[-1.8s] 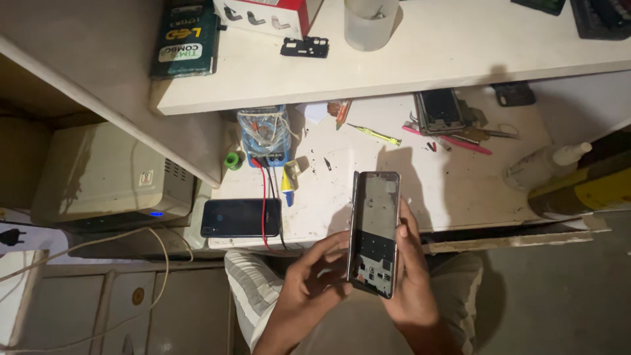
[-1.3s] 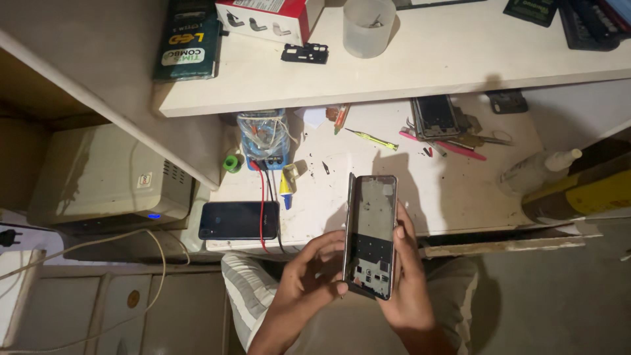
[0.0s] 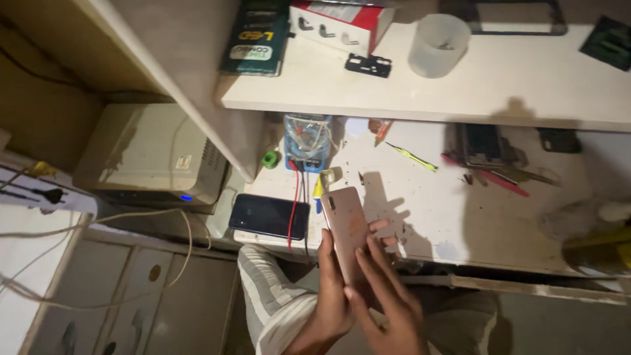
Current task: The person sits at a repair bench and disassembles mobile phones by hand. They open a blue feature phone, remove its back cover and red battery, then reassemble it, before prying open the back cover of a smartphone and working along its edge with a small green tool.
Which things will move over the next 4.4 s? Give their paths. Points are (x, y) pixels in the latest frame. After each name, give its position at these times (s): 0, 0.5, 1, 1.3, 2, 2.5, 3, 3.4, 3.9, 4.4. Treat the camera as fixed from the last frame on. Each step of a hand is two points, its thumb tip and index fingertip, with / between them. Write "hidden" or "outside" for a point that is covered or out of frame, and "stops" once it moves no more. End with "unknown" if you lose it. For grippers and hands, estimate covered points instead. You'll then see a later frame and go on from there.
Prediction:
rose-gold smartphone with loose screen: (349, 242) (340, 239) (326, 242) (321, 243) (330, 245) (326, 243) (330, 249) (329, 249) (338, 252) (344, 259)
left hand: (324, 235)/(376, 226) (336, 236)/(316, 196) (305, 229)/(311, 200) (293, 226)/(328, 222) (307, 233)/(314, 198) (306, 233)/(315, 198) (312, 239)/(314, 204) (300, 234)/(330, 214) (300, 238)/(358, 212) (304, 245)/(374, 226)
right hand: (351, 289)/(364, 251) (363, 304)/(361, 262) (360, 308)/(351, 265) (353, 309)/(349, 273) (357, 300)/(353, 276) (352, 312)/(347, 282) (347, 310)/(351, 270) (344, 309)/(349, 277) (355, 314)/(358, 289) (368, 302)/(370, 287)

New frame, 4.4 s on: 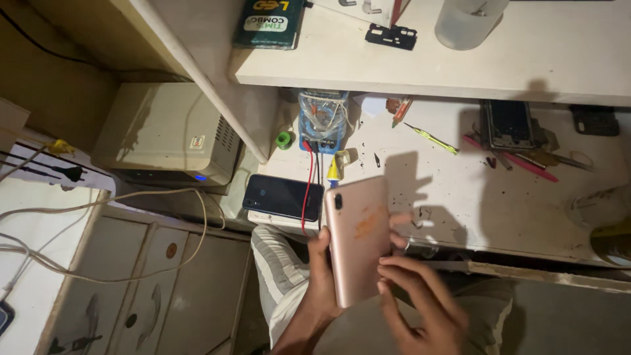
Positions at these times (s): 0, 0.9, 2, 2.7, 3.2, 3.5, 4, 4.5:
rose-gold smartphone with loose screen: (358, 240) (365, 230) (354, 232) (353, 230) (356, 227) (361, 220) (368, 209) (367, 222)
left hand: (318, 225)/(390, 208) (388, 234)/(343, 170) (378, 222)/(334, 167) (368, 206)/(328, 167) (354, 199)/(326, 177) (358, 191)/(345, 176) (359, 182)/(359, 182) (351, 182)/(362, 185)
right hand: (382, 284)/(384, 268) (386, 288)/(387, 254) (370, 300)/(376, 254) (374, 307)/(383, 252) (381, 292)/(379, 248) (384, 277)/(384, 236) (385, 261)/(391, 216) (385, 265)/(393, 227)

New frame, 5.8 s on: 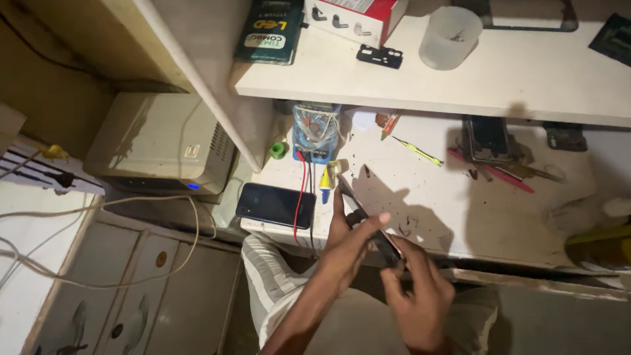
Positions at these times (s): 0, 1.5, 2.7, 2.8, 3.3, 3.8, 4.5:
rose-gold smartphone with loose screen: (369, 223) (384, 214) (391, 208) (391, 210) (395, 213) (403, 215) (428, 236)
left hand: (384, 216)/(340, 179) (395, 248)/(366, 167) (413, 256)/(405, 204) (411, 257)/(408, 212) (410, 256)/(412, 224) (423, 260)/(422, 226) (435, 295)/(415, 209)
right hand: (389, 267)/(398, 238) (417, 268)/(420, 237) (414, 267)/(417, 226) (414, 268)/(417, 226) (422, 266)/(425, 231) (423, 279)/(429, 233) (441, 227)/(429, 221)

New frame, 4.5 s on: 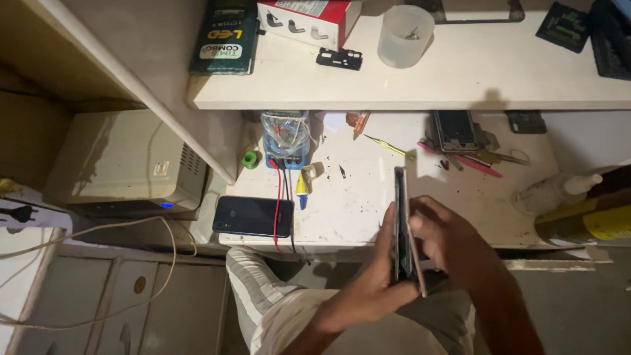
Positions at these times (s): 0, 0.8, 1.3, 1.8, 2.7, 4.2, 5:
rose-gold smartphone with loose screen: (404, 229) (394, 204) (381, 204) (358, 201) (363, 199) (360, 219) (346, 218)
left hand: (415, 286)/(388, 204) (385, 230)/(381, 197) (373, 224)/(384, 217) (361, 225)/(376, 224) (350, 229)/(366, 228) (339, 205)/(353, 199) (337, 208)/(334, 190)
right hand: (415, 218)/(404, 214) (399, 186)/(388, 189) (390, 190)/(382, 195) (382, 197)/(380, 193) (387, 200)/(376, 192) (381, 214)/(379, 219) (360, 229)/(353, 205)

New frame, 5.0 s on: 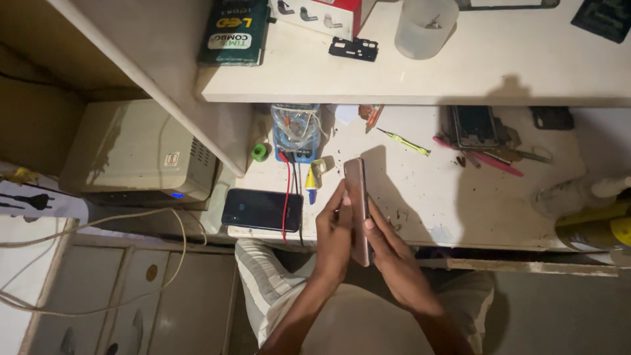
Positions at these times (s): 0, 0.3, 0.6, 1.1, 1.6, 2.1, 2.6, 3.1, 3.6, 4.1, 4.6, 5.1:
rose-gold smartphone with loose screen: (357, 211) (372, 214) (371, 224) (372, 217) (373, 218) (368, 223) (376, 225) (378, 223) (377, 226) (379, 226) (380, 223) (397, 221)
left hand: (348, 200)/(346, 182) (369, 221)/(365, 198) (364, 237)/(368, 207) (367, 249)/(373, 205) (369, 246)/(370, 210) (361, 212)/(348, 170) (361, 214)/(360, 176) (364, 216)/(359, 177) (363, 214)/(354, 185) (361, 216)/(346, 217) (358, 208)/(343, 206) (356, 205)/(353, 194)
right hand: (371, 223)/(365, 198) (381, 223)/(375, 200) (376, 238)/(379, 204) (360, 272)/(380, 203) (366, 276)/(377, 206) (361, 281)/(370, 226) (367, 278)/(378, 221) (369, 278)/(377, 220) (367, 277)/(377, 223) (359, 275)/(371, 229) (358, 275)/(369, 224) (370, 268)/(386, 216)

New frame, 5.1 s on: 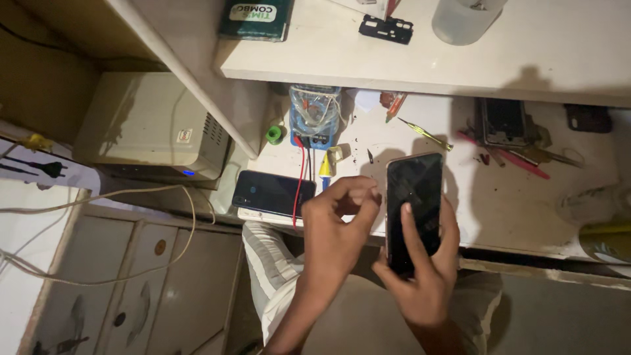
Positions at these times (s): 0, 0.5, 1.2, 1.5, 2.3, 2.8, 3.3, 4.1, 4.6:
rose-gold smartphone with loose screen: (414, 214) (411, 216) (405, 217) (395, 214) (365, 229) (363, 229) (371, 234) (359, 230) (368, 204)
left hand: (373, 194)/(370, 184) (380, 196)/(379, 185) (389, 206)/(373, 200) (384, 202)/(376, 188) (353, 206)/(358, 181) (342, 199)/(382, 214) (350, 199)/(390, 214) (338, 200)/(377, 205) (350, 180)/(365, 178)
right hand: (381, 260)/(403, 208) (381, 265)/(401, 211) (370, 264)/(394, 215) (379, 267)/(400, 208) (361, 281)/(377, 226) (360, 260)/(368, 222) (400, 237)/(404, 221) unknown

